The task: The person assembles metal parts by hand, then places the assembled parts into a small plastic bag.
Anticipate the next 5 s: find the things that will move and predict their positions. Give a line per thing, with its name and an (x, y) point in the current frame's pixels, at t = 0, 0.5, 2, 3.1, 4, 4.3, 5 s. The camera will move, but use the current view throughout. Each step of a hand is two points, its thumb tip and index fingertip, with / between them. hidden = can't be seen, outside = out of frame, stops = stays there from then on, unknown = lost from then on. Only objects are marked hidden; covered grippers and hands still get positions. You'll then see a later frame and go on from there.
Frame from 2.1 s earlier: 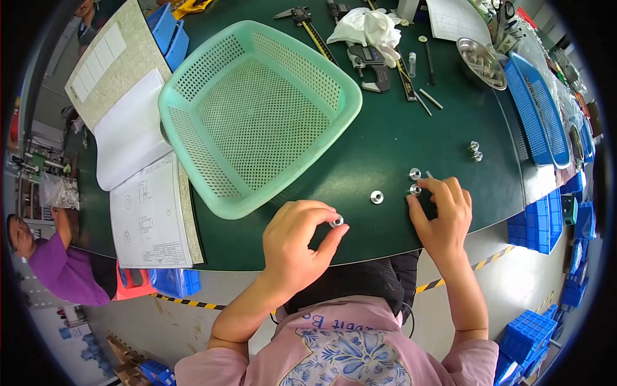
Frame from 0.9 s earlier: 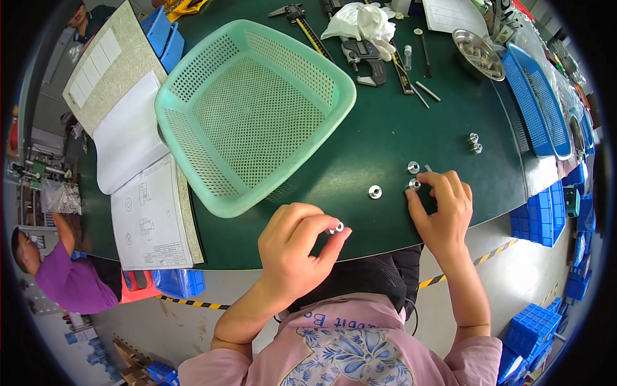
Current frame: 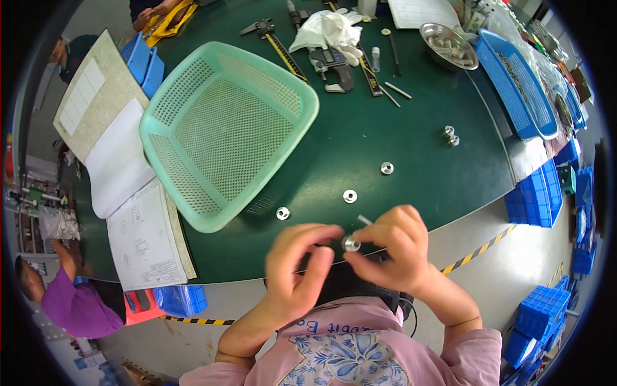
silver flanged bushing: (351, 244) (333, 249) hidden (314, 265) (330, 320) (331, 334) (287, 337)
steel pin with metal collar: (366, 221) (374, 254) (375, 233) (347, 269) (345, 322) (343, 336) (316, 338)
left hand: (327, 249)/(326, 229) (329, 261)/(334, 235) (323, 240)/(341, 209) (315, 276)/(316, 252) (337, 334)/(330, 313) (340, 350)/(327, 328) (292, 341)/(286, 339)
right hand: (356, 246)/(367, 237) (367, 256)/(380, 247) (384, 233)/(382, 231) (350, 271)/(352, 260) (350, 320)/(377, 312) (344, 336)/(372, 328) (347, 327)/(367, 326)

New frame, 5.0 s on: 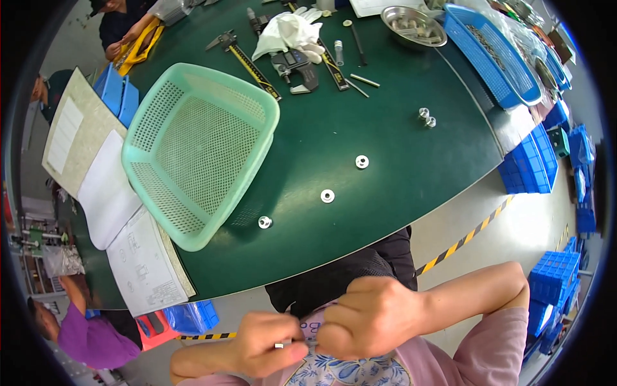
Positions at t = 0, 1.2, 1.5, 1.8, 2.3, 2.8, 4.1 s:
silver flanged bushing: (328, 196) (309, 226) (305, 249) (278, 256) (285, 264) (297, 267) (231, 227)
silver flanged bushing: (280, 345) (177, 197) stops
steel pin with metal collar: (311, 343) (320, 212) (326, 228) (332, 244) (314, 259) (320, 260) (353, 223)
left hand: (288, 348)/(284, 346) (250, 252)/(235, 229) (306, 257)/(291, 244) (290, 265)/(277, 248) (294, 273)/(286, 253) (302, 274)/(297, 259) (192, 191)/(182, 197)
right hand: (342, 328)/(360, 326) (318, 214)/(317, 218) (309, 226)/(296, 255) (326, 249)/(324, 234) (314, 263)/(311, 254) (316, 269)/(314, 258) (351, 220)/(345, 214)

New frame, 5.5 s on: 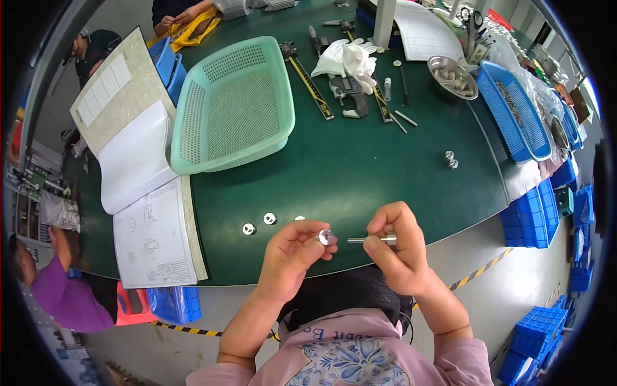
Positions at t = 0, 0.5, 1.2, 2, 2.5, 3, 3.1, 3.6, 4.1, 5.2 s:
silver flanged bushing: (326, 236) (329, 252) (332, 253) (331, 259) (326, 253) (334, 259) (335, 260) (315, 281) hidden hidden
steel pin with metal collar: (372, 239) (364, 252) (365, 255) (359, 264) (366, 259) (362, 266) (362, 266) (340, 284) (405, 227) hidden
left hand: (318, 245)/(323, 229) (324, 263)/(327, 239) (328, 266)/(331, 241) (328, 272)/(333, 249) (324, 266)/(326, 245) (332, 274)/(334, 250) (332, 275)/(334, 252) (324, 287)/(325, 276) (239, 247)/(233, 221) (278, 177)/(269, 191)
right hand: (367, 244)/(373, 228) (362, 253)/(370, 240) (363, 254)/(372, 245) (358, 269)/(365, 260) (364, 265)/(376, 259) (360, 270)/(372, 263) (361, 271)/(370, 263) (338, 290)/(342, 283) (407, 227)/(411, 222) (426, 138)/(435, 147)

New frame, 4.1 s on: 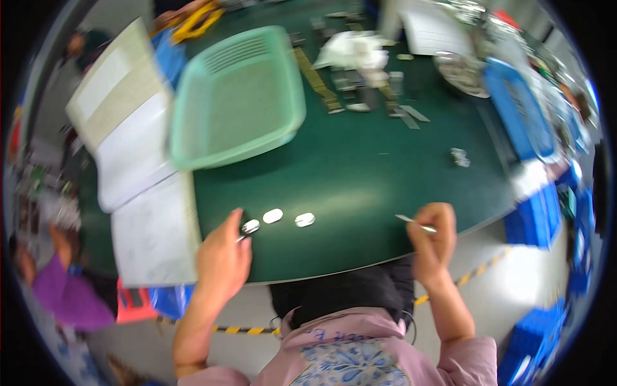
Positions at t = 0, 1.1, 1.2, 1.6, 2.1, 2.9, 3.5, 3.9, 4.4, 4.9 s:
steel pin with metal collar: (415, 223) hidden hidden (519, 233) outside hidden hidden hidden hidden hidden
handful of silver bushings: hidden (272, 188) (264, 195) (461, 260) (567, 286) (580, 247) (587, 229) hidden hidden (594, 152)
left hand: (241, 243)/(236, 216) (282, 169)/(273, 183) (279, 172)/(271, 189) (465, 237)/(461, 246) (567, 283)/(569, 287) (580, 243)/(581, 246) (587, 226)/(588, 227) unknown
right hand: (416, 223)/(422, 218) (436, 130)/(444, 140) (442, 144)/(443, 155) (517, 234)/(513, 238) outside (513, 360)/(509, 364) unknown

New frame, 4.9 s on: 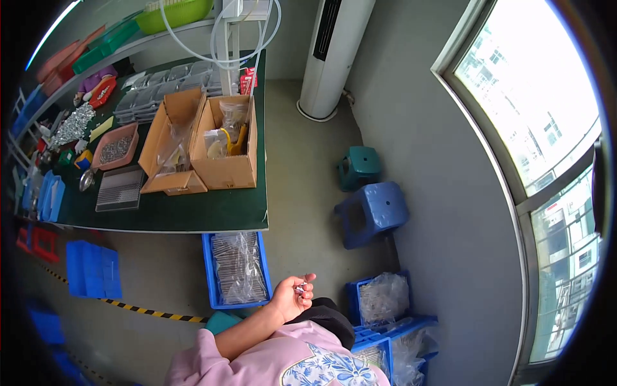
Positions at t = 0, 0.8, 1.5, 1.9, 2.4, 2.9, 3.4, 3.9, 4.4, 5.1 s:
steel pin with metal collar: hidden hidden (306, 60) (276, 40) (234, 41) (196, 45) (163, 52) (134, 61) (119, 62) (109, 78)
handful of silver bushings: (300, 288) (302, 141) (287, 68) (264, 58) (233, 52) (194, 58) (119, 70) hidden hidden hidden
left hand: (301, 284)/(312, 281) (298, 136)/(301, 135) (282, 67)/(284, 67) (261, 56)/(260, 57) (229, 53)/(229, 52) (190, 58)/(188, 60) (116, 69)/(113, 71) (104, 93)/(102, 95) (117, 69)/(121, 67) (115, 97)/(116, 100)
right hand: (378, 367)/(372, 368) (371, 117)/(372, 123) (301, 61)/(305, 62) (276, 38)/(279, 40) (254, 41)/(256, 42) (195, 47)/(197, 47) (168, 55)/(170, 54) (132, 64)/(134, 62) (120, 63)/(119, 61) (110, 78)/(109, 77)

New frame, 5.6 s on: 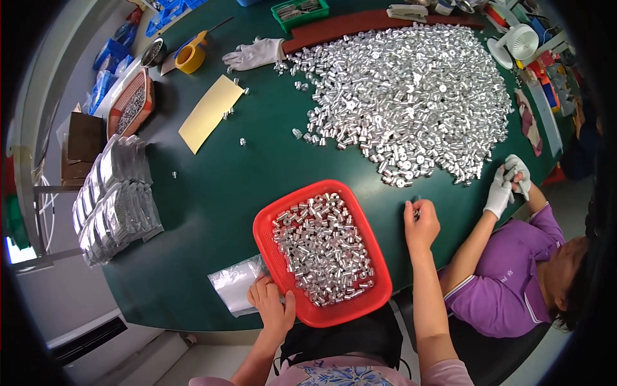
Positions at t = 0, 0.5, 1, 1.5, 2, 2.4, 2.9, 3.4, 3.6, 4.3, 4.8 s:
steel pin with metal collar: (417, 209) (401, 208) (398, 261) (383, 247) (395, 266) (403, 265) (400, 269) (394, 260) (381, 246) (376, 264) (386, 269)
silver flanged bushing: (297, 133) (297, 133) (304, 164) (366, 258) (347, 221) (364, 215) (384, 253) (345, 225) (354, 231) (358, 250) (370, 263)
left hand: (286, 292)/(276, 284) (278, 146)/(271, 127) (296, 169)/(297, 158) (351, 253)/(359, 248) (327, 205)/(340, 211) (345, 202)/(360, 208) (377, 260)/(383, 247) (341, 211)/(345, 221) (345, 215)/(355, 226) (356, 256)/(365, 239) (362, 272)/(369, 253)
right hand: (410, 204)/(417, 209) (398, 207)/(409, 207) (385, 260)/(393, 256) (366, 264)/(375, 250) (386, 267)/(387, 259) (396, 265)/(398, 255) (397, 270)/(402, 263) (387, 266)/(385, 258) (373, 267)/(373, 250) (379, 263)/(383, 260) (385, 268)/(390, 262)

